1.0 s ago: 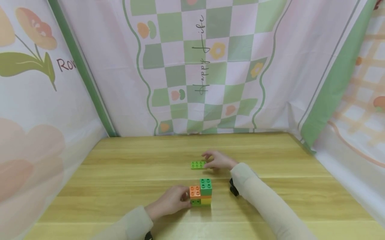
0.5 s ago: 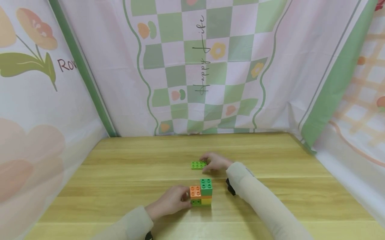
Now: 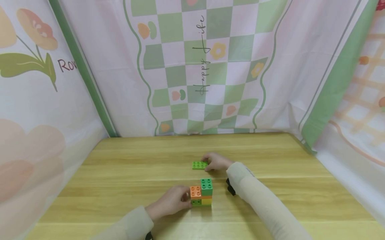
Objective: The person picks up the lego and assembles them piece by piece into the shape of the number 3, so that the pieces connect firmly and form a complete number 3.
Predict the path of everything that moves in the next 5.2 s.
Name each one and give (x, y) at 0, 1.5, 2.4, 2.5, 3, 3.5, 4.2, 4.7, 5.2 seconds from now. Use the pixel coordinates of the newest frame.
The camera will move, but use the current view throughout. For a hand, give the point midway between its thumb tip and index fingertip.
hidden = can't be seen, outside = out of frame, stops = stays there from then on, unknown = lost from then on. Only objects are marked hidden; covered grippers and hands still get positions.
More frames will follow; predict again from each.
light green flat lego plate: (200, 165) (202, 161) (202, 162) (203, 163) (201, 172) (201, 179) (201, 182) stops
right hand: (211, 165) (215, 163) (215, 164) (216, 165) (215, 173) (214, 179) (214, 183) stops

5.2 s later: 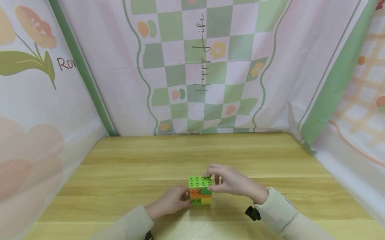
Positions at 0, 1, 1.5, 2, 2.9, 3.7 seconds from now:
light green flat lego plate: (200, 182) (201, 181) (201, 180) (201, 176) (200, 163) (200, 160)
multicolored lego brick stack: (202, 195) (202, 195) (202, 194) (203, 191) (203, 184) (203, 179)
right hand: (214, 184) (214, 184) (214, 181) (213, 176) (213, 161) (213, 159)

